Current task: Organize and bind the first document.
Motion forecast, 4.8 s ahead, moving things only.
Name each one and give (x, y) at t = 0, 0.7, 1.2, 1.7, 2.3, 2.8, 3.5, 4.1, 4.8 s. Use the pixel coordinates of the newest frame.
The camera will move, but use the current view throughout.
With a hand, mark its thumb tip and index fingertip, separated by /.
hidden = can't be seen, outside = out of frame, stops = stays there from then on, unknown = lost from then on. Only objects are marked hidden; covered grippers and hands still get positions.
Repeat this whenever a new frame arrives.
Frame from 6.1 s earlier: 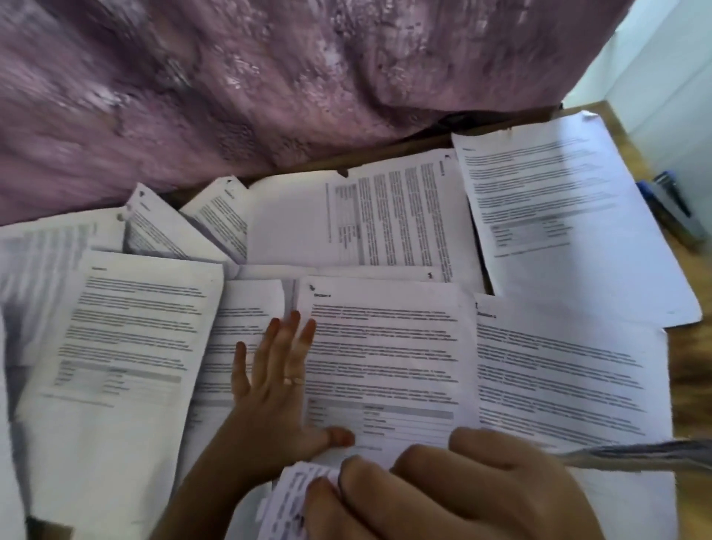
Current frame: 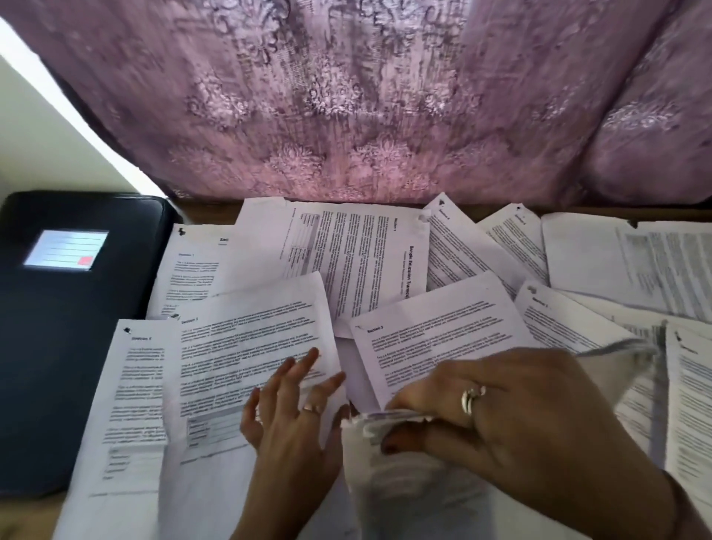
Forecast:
stack of printed pages titled Internship Documentation: (456, 479) (503, 406) hidden hidden hidden hidden outside outside outside
printed white sheet: (462, 251) (462, 251) (462, 251) (550, 232) outside outside hidden hidden hidden
left hand: (345, 426)/(342, 377) (399, 296)/(386, 272) unknown
right hand: (384, 439)/(389, 420) (398, 375)/(398, 362) unknown

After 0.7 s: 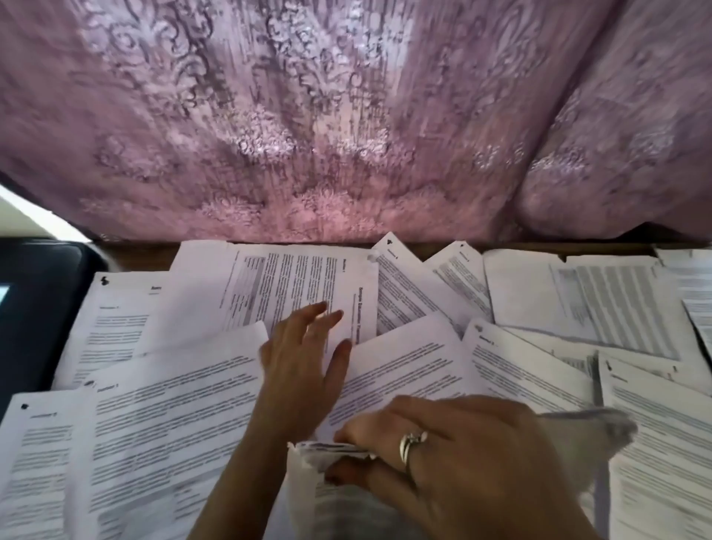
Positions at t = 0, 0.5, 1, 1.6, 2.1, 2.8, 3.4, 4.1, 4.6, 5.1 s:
stack of printed pages titled Internship Documentation: (445, 490) hidden hidden hidden hidden outside outside outside (666, 467) outside
printed white sheet: (412, 289) (412, 289) (488, 281) outside outside hidden hidden hidden hidden hidden

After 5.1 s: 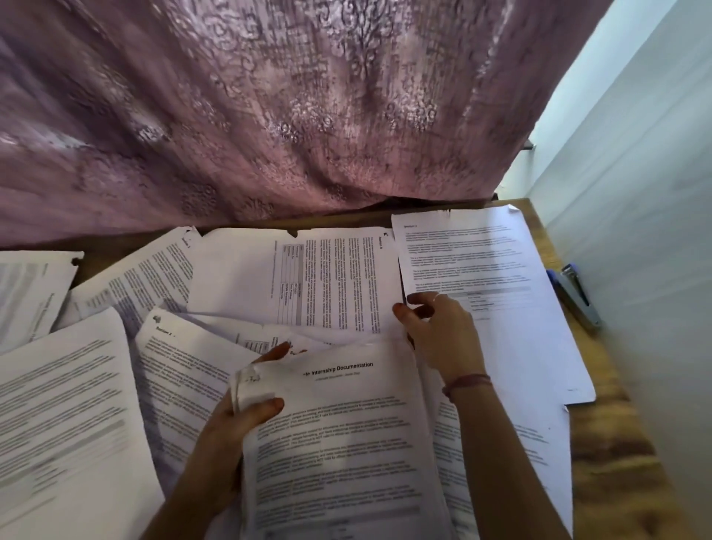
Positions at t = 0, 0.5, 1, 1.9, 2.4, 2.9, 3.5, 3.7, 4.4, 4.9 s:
stack of printed pages titled Internship Documentation: (339, 457) (346, 506) outside outside outside outside outside outside outside outside
printed white sheet with notched edge: (295, 278) (303, 263) (175, 260) hidden hidden hidden hidden hidden hidden hidden
left hand: (283, 407)/(287, 362) (273, 464)/(271, 446) outside outside outside unknown
right hand: (397, 302)/(407, 296) (401, 265)/(401, 258) unknown

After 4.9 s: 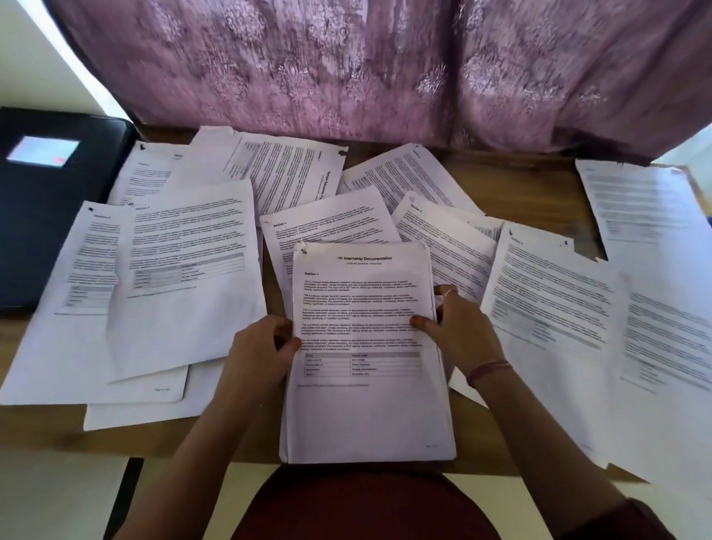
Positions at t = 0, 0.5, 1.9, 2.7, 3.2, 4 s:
left hand: (304, 337)/(294, 326) (306, 340)/(291, 328) (311, 308)/(291, 276) (312, 297)/(292, 280) (322, 299)/(301, 280) (326, 331)/(338, 318)
right hand: (409, 315)/(430, 293) (408, 318)/(426, 298) (415, 236)/(410, 227) (429, 233)/(425, 229) (427, 245)/(418, 241) (417, 251)/(416, 239)

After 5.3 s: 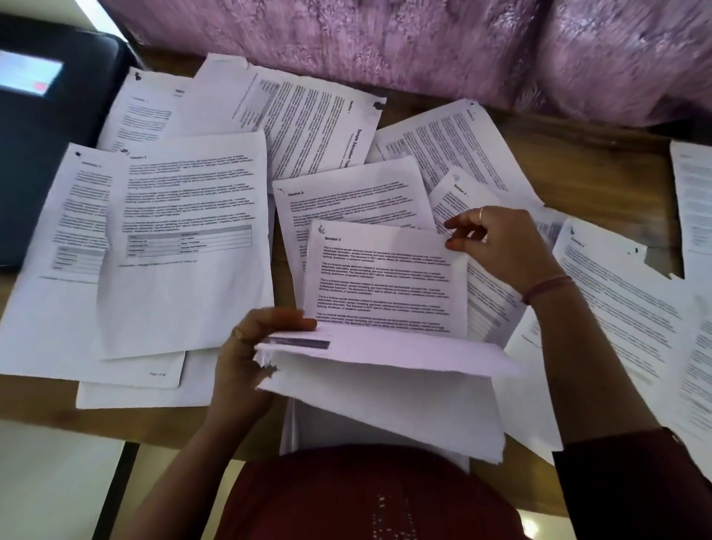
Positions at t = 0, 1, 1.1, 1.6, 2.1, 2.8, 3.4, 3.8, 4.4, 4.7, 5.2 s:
stack of printed pages titled Internship Documentation: (384, 351) (385, 354) (386, 351) (385, 351) (384, 346) (385, 345) stops
left hand: (311, 339)/(310, 322) (319, 342)/(303, 323) (318, 345)/(312, 327) (327, 334)/(322, 318) (313, 334)/(303, 317) (315, 340)/(294, 318) (328, 339)/(315, 326) (331, 333)/(322, 325) (327, 339)/(296, 321) (331, 332)/(311, 333) (329, 324)/(308, 308)
right hand: (447, 241)/(445, 223) (446, 241)/(445, 225) (448, 238)/(448, 227) (490, 310)/(461, 314) (450, 235)/(447, 228) (443, 240)/(446, 226) (475, 236)/(471, 230) (496, 294)/(492, 280) (441, 238)/(441, 225) (460, 240)/(456, 229) (440, 238)/(446, 224)

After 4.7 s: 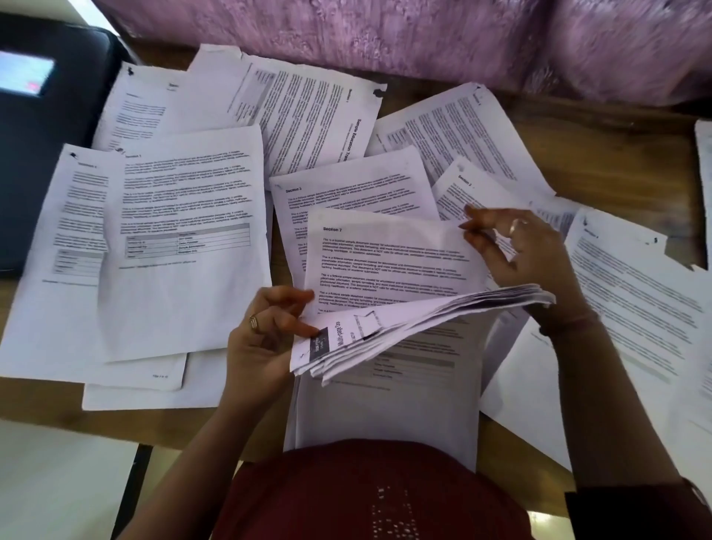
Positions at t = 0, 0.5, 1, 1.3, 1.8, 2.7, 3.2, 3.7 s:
stack of printed pages titled Internship Documentation: (392, 340) (389, 342) (390, 340) (390, 341) (388, 338) (391, 342) (480, 220) (459, 232)
left hand: (330, 338)/(311, 337) (329, 328)/(308, 312) (331, 334)/(312, 323) (326, 330)/(313, 321) (331, 330)/(312, 317) (355, 299)/(356, 284) (379, 238)/(367, 186) (388, 262)/(377, 219)
right hand: (466, 236)/(462, 224) (445, 234)/(452, 219) (470, 238)/(466, 232) (490, 262)/(470, 266) (471, 268)/(469, 253) (440, 309)/(444, 288) (559, 239)/(618, 199) (543, 276)/(552, 221)

